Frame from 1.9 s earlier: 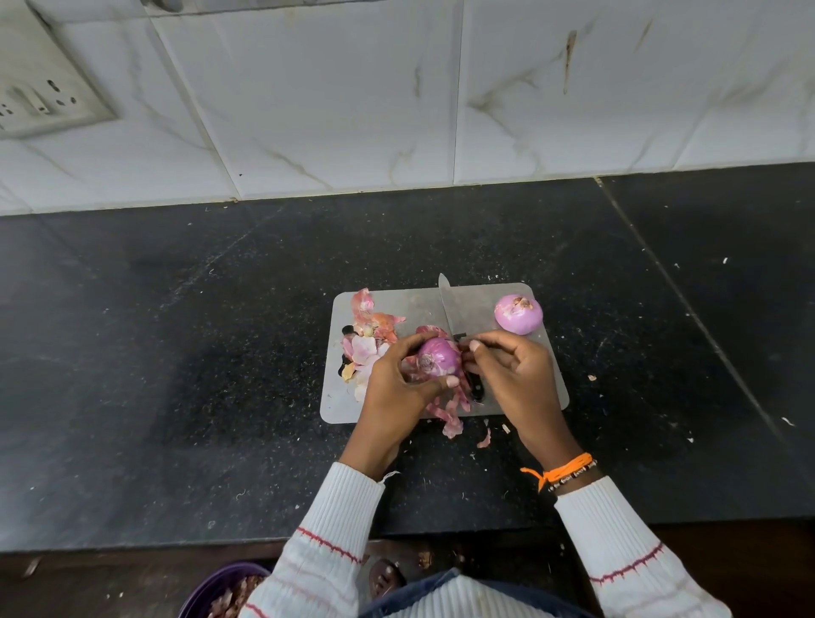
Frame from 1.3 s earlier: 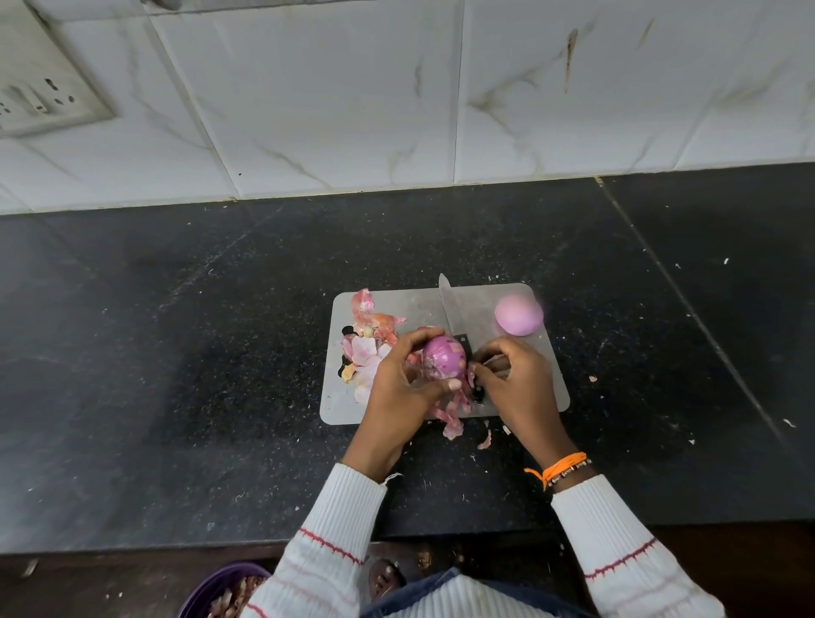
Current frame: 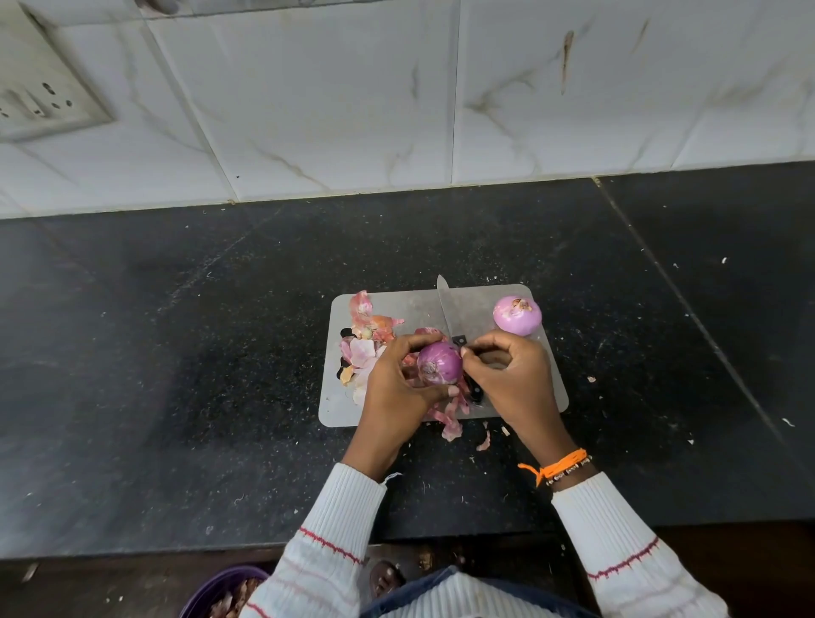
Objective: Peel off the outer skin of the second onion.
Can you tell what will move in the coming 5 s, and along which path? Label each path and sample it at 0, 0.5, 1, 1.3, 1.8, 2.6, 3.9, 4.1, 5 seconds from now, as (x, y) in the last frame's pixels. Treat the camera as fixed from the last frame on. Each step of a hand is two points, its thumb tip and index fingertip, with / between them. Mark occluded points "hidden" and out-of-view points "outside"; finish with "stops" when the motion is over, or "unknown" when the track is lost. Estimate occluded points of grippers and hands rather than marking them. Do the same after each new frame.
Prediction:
red onion: (439, 363) (439, 370) (428, 350) (429, 360) (454, 365) (436, 355) (438, 359) stops
left hand: (459, 391)/(441, 337) (463, 395)/(441, 343) (436, 352)/(422, 328) (422, 342)/(430, 354) (441, 361)/(442, 349) (448, 359)/(434, 344) (445, 365)/(433, 344) (447, 368)/(436, 345) (449, 371)/(434, 347)
right hand: (462, 351)/(461, 348) (460, 349)/(461, 348) (473, 361)/(463, 352) (432, 379)/(434, 333) (474, 339)/(453, 338) (452, 352)/(454, 337) (469, 347)/(459, 338) (453, 353)/(455, 341) (457, 351)/(457, 341)

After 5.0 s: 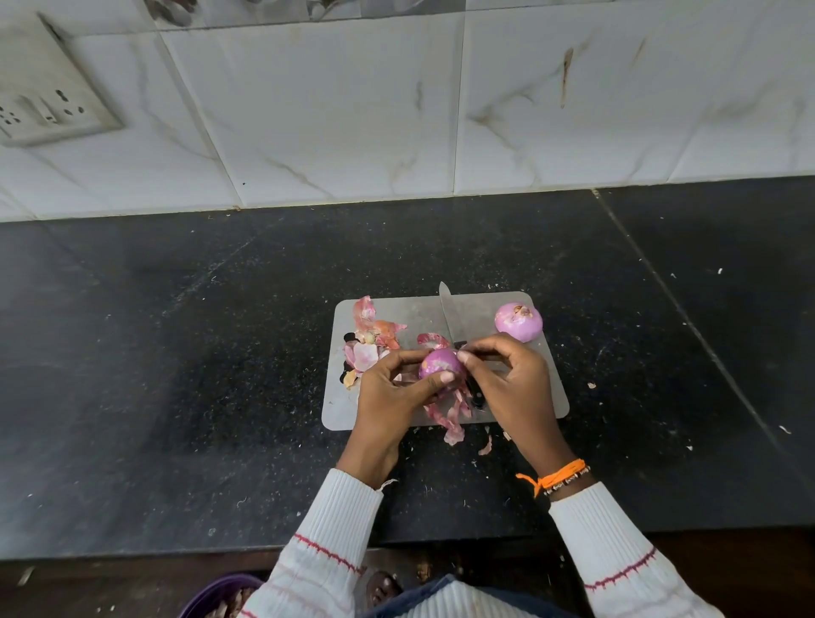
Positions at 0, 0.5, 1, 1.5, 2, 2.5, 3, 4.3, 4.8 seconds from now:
left hand: (453, 375)/(437, 352) (449, 377)/(446, 346) (442, 362)/(437, 349) (456, 371)/(443, 355) (456, 372)/(440, 356) (431, 352)/(435, 343) (435, 353)/(449, 352) (411, 350)/(447, 370) (416, 349)/(449, 366)
right hand: (460, 355)/(460, 345) (484, 354)/(483, 351) (473, 346)/(468, 338) (463, 355)/(465, 343) (471, 356)/(467, 342) (463, 352)/(460, 333) (462, 350)/(457, 338) (474, 370)/(476, 366) (447, 370)/(449, 357)

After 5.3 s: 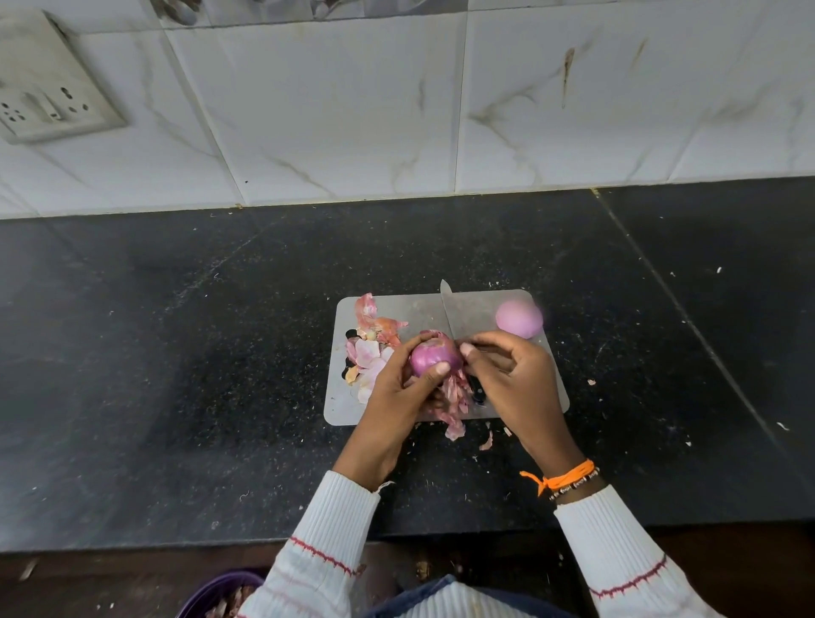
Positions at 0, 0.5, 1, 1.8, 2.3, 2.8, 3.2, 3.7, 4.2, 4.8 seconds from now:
left hand: (449, 364)/(443, 334) (449, 369)/(443, 335) (449, 365)/(442, 332) (452, 362)/(447, 326) (423, 340)/(464, 369) (438, 345)/(458, 358) (440, 353)/(458, 364) (451, 368)/(441, 336) stops
right hand: (465, 347)/(460, 339) (457, 354)/(457, 344) (464, 344)/(461, 340) (474, 342)/(473, 340) (486, 344)/(470, 332) (460, 343)/(461, 334) (465, 348)/(463, 342) (463, 347)/(463, 334) (462, 356)/(465, 345) (488, 345)/(468, 340)

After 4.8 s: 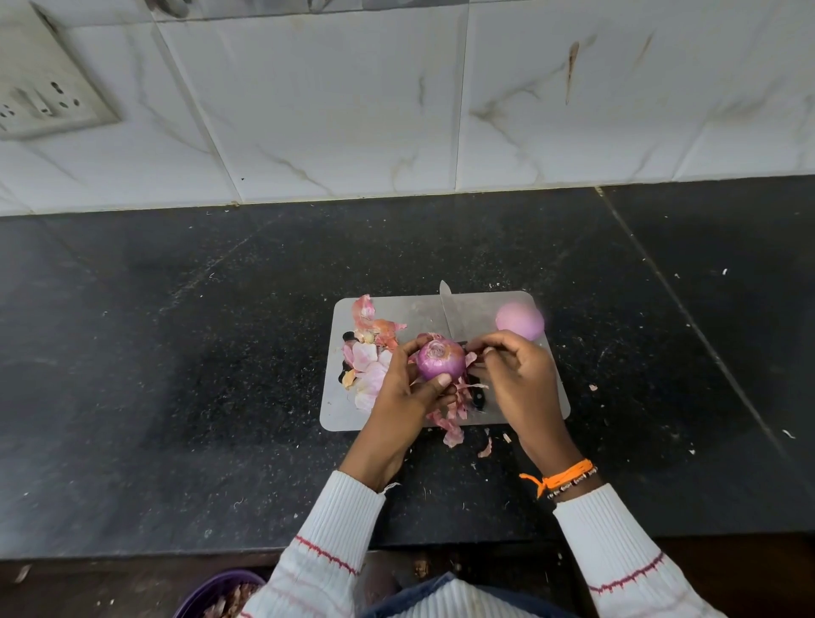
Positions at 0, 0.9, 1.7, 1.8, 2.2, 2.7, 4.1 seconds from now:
left hand: (448, 377)/(435, 338) (404, 340)/(454, 370) (418, 344)/(462, 379) (419, 343)/(462, 379) (450, 377)/(436, 341) (454, 390)/(432, 336) (421, 344)/(447, 348)
right hand: (488, 351)/(467, 346) (453, 352)/(456, 332) (461, 351)/(461, 343) (471, 346)/(469, 338) (490, 333)/(486, 326) (482, 353)/(485, 354) (451, 357)/(448, 350)

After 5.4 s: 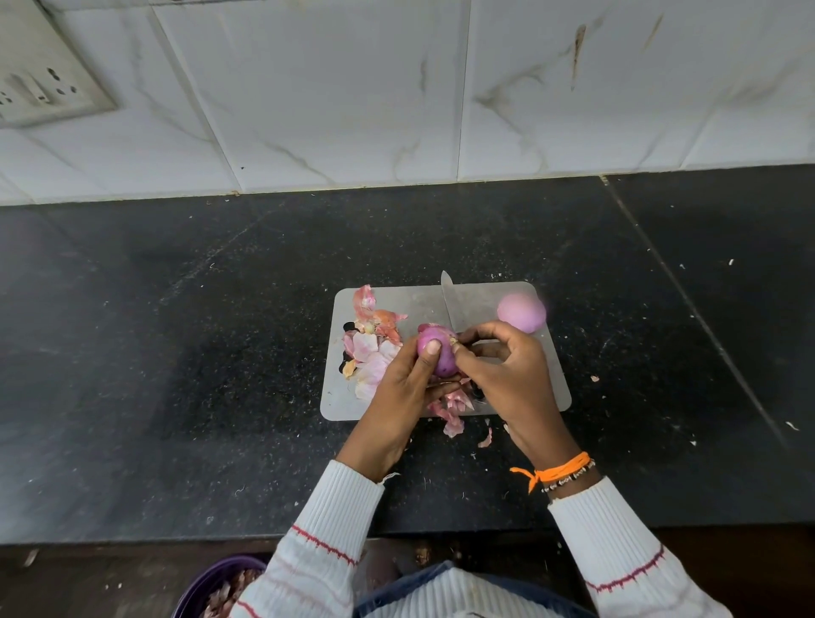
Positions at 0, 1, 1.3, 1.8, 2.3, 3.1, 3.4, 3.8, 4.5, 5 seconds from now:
left hand: (438, 343)/(457, 336) (429, 335)/(456, 346) (411, 325)/(433, 341) (436, 340)/(440, 341) (431, 338)/(459, 346) (439, 351)/(459, 349) (445, 351)/(463, 346) (441, 351)/(461, 341) (434, 348)/(451, 336) (436, 347)/(454, 340)
right hand: (450, 346)/(456, 337) (458, 336)/(458, 335) (476, 331)/(466, 331) (452, 342)/(448, 333) (451, 342)/(449, 330) (452, 357)/(454, 349) (454, 350)/(455, 342) (458, 341)/(456, 333) (469, 348)/(464, 338) (457, 339)/(454, 340)

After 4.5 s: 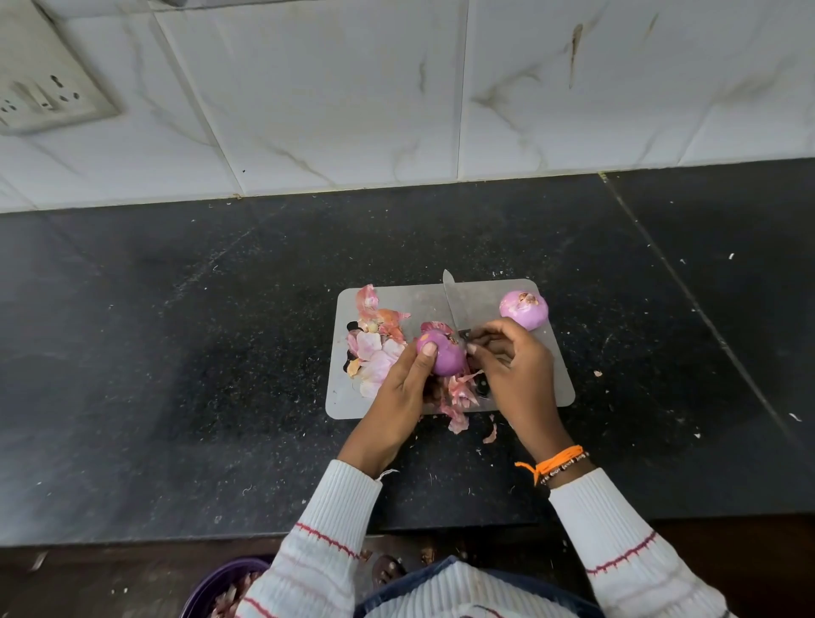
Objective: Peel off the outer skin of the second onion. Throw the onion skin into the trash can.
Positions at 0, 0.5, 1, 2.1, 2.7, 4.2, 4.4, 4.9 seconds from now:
red onion: (442, 352) (441, 353) (442, 356) (444, 363) (508, 344) (536, 352) stops
black-handled knife: (463, 329) (463, 329) (463, 329) (463, 329) (463, 329) (465, 335) (472, 335) (500, 330)
left hand: (438, 344)/(455, 333) (441, 344)/(458, 336) (448, 348)/(454, 343) (449, 344)/(437, 364) (470, 360)/(484, 355) (435, 377)/(448, 374) (448, 387)/(449, 376) (451, 403)/(456, 395)
right hand: (473, 344)/(468, 335) (461, 335)/(458, 337) (476, 340)/(466, 335) (448, 384)/(431, 333) (494, 363)/(519, 326) (458, 374)/(476, 357) (468, 368)/(481, 359) (502, 374)/(511, 370)

